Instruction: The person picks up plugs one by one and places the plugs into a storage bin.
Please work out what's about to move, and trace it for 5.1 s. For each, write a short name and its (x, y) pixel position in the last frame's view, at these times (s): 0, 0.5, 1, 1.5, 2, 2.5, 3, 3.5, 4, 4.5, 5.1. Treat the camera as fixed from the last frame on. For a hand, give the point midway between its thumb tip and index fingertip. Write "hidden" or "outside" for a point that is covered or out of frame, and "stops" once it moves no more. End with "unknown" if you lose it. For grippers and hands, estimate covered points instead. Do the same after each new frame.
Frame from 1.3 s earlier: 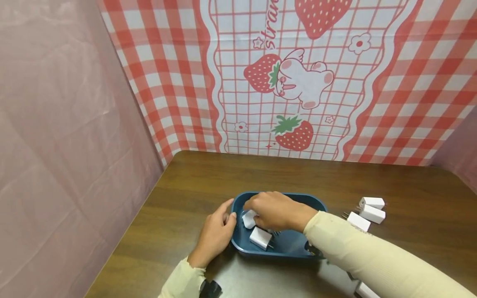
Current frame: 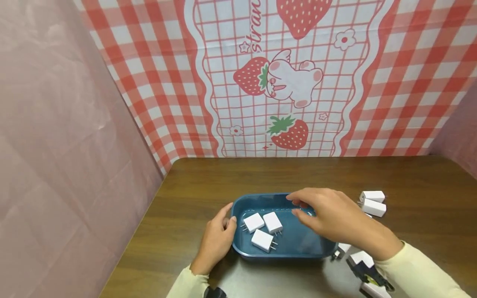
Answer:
white charger plug: (374, 208) (374, 208) (374, 208) (374, 208) (374, 208) (370, 208) (368, 212) (361, 202) (344, 202) (327, 207) (310, 210)
right hand: (293, 207) (327, 213) (357, 210) (373, 213) (383, 211) (379, 209) (375, 214) (369, 207) (353, 208) (337, 214) (319, 217)

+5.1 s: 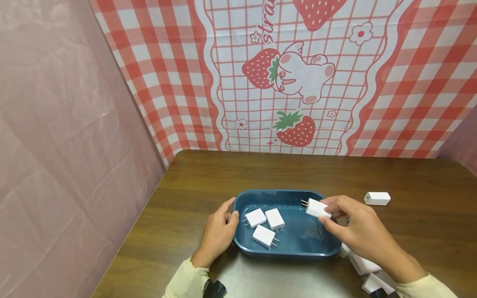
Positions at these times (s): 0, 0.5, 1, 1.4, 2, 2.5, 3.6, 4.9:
white charger plug: (318, 209) (306, 210) (297, 212) (295, 216) stops
right hand: (325, 217) (312, 217) (304, 218) (301, 220) (301, 222) (311, 206) (377, 187) (379, 205)

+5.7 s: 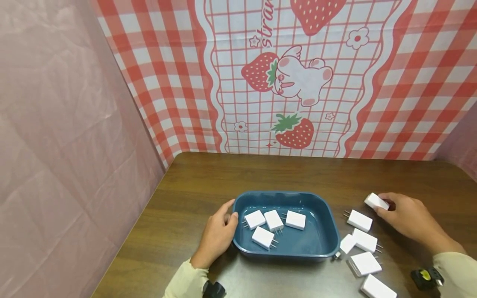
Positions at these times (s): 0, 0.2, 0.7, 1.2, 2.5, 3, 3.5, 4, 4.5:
white charger plug: (376, 202) (378, 200) (376, 196) (368, 194) (351, 194) (340, 198) (326, 207) (310, 219) (295, 232)
right hand: (379, 203) (380, 201) (378, 197) (371, 195) (355, 196) (342, 200) (328, 209) (311, 221) (295, 232)

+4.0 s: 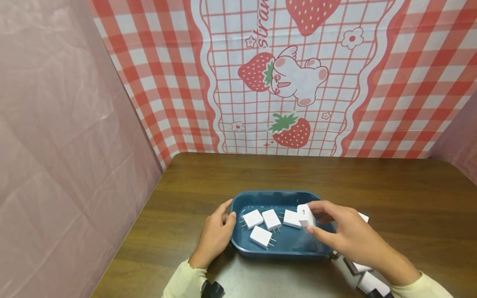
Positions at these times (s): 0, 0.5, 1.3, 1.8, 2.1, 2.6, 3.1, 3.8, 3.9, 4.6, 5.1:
white charger plug: (306, 217) (292, 231) (288, 239) (287, 245) stops
right hand: (308, 219) (293, 231) (288, 237) (288, 234) (292, 228) (309, 218) (333, 221) (356, 238) (357, 241) (363, 271) (363, 281)

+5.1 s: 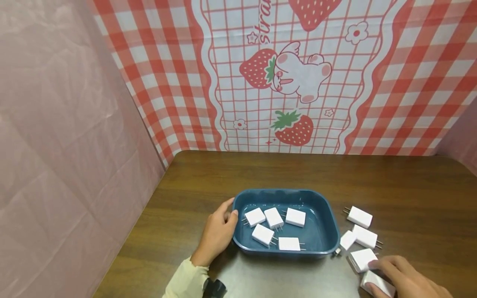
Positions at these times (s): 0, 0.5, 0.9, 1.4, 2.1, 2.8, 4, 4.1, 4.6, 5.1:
large white charger plug: (377, 285) (376, 284) (376, 285) (378, 285) (383, 278) (381, 266) (350, 229) (346, 227) (336, 223) (321, 218)
right hand: (367, 280) (366, 283) (365, 285) (369, 286) (378, 276) (376, 261) (349, 228) (345, 226) (332, 222) (317, 216)

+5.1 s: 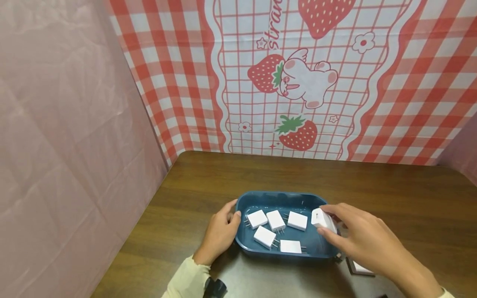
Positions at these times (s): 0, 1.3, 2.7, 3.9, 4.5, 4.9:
large white charger plug: (323, 222) (308, 221) (313, 224) stops
right hand: (320, 220) (309, 220) (362, 219) (360, 221) (364, 221) (367, 217)

